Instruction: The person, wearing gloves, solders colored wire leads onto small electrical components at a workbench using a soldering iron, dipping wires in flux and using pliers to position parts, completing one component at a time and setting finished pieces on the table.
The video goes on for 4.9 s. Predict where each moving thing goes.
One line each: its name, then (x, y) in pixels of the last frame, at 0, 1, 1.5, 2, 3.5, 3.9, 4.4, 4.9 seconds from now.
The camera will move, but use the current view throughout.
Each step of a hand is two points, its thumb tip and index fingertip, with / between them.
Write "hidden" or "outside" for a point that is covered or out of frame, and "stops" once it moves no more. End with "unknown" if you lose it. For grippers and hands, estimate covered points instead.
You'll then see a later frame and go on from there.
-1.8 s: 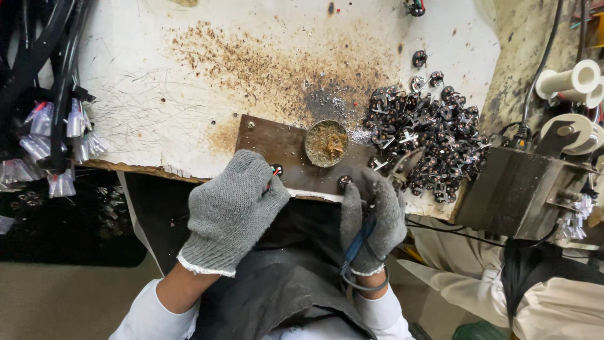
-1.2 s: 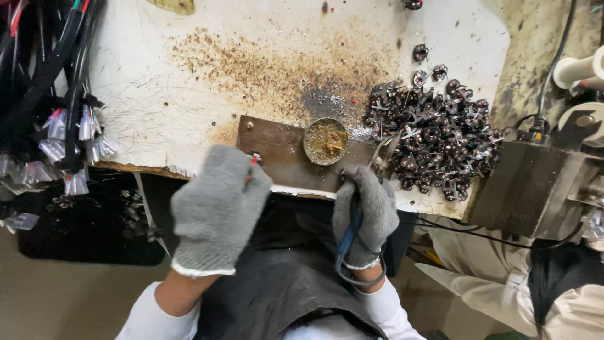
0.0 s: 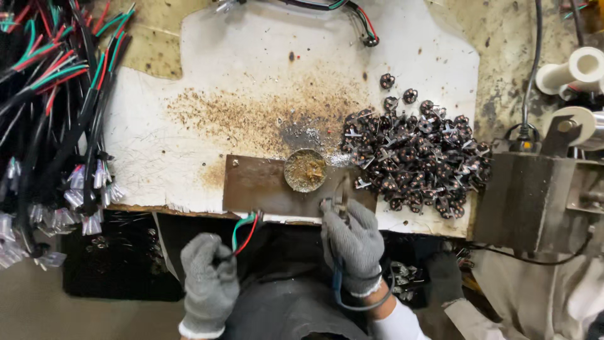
blue-handled soldering iron: (342, 227) (476, 113) (392, 214) (354, 223) (364, 215) (404, 218) (366, 228) (371, 227)
black cable with colored leads: hidden hidden hidden hidden (260, 206) (287, 237) (311, 244) (305, 245)
left hand: (234, 248)/(220, 229) outside (341, 258)/(344, 252) (179, 209)/(171, 201) (252, 207)/(256, 189) (305, 237)/(303, 226) (313, 252)/(310, 243) (311, 243)/(306, 239)
right hand: (327, 214)/(326, 204) (480, 77)/(497, 46) (375, 197)/(378, 177) (338, 204)/(345, 188) (341, 211)/(343, 188) (357, 230)/(391, 198) (329, 243)/(353, 206) (332, 236)/(361, 202)

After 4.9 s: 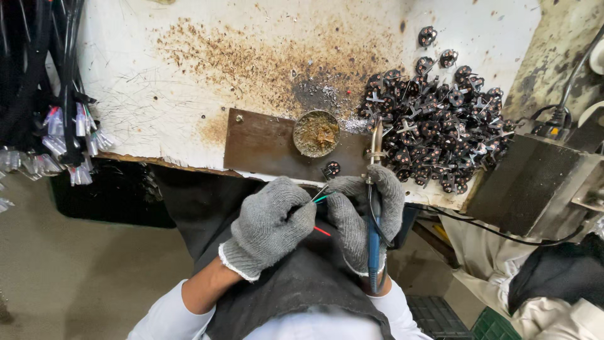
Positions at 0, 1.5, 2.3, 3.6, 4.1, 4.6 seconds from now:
blue-handled soldering iron: (375, 196) (349, 180) (369, 219) (376, 219) (347, 224) (363, 216)
black cable with colored leads: (306, 208) (280, 178) (290, 185) stops
small round black component: (332, 169) (320, 158) (309, 159) stops
left hand: (312, 207)/(307, 203) (291, 173)/(285, 166) (305, 182)/(295, 172) stops
right hand: (333, 199)/(369, 170) (326, 163)/(336, 153) (342, 211)/(342, 198) (352, 212)/(350, 200) (329, 218)/(335, 200) (336, 213)/(338, 197)

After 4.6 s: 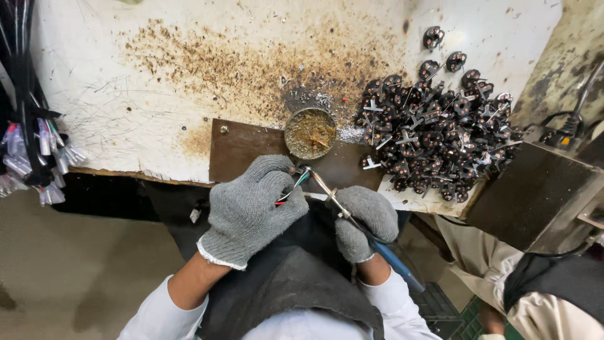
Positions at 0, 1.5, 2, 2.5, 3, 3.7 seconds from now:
blue-handled soldering iron: (359, 225) (381, 208) (382, 252) (378, 219) (339, 214) (372, 202)
black cable with colored leads: (284, 196) (286, 194) (289, 194) (280, 199) (299, 205) (295, 166)
small round black component: (302, 173) (307, 169) (308, 172) (305, 172) (315, 187) hidden
left hand: (298, 192)/(289, 183) (303, 190)/(292, 181) (304, 188)/(292, 181) (297, 189)/(287, 184) (296, 225)/(308, 202) (305, 164)/(292, 161)
right hand: (330, 221)/(333, 204) (371, 206)/(379, 185) (316, 206)/(330, 175) (363, 221)/(396, 197) (310, 217)/(312, 204) (336, 187)/(356, 185)

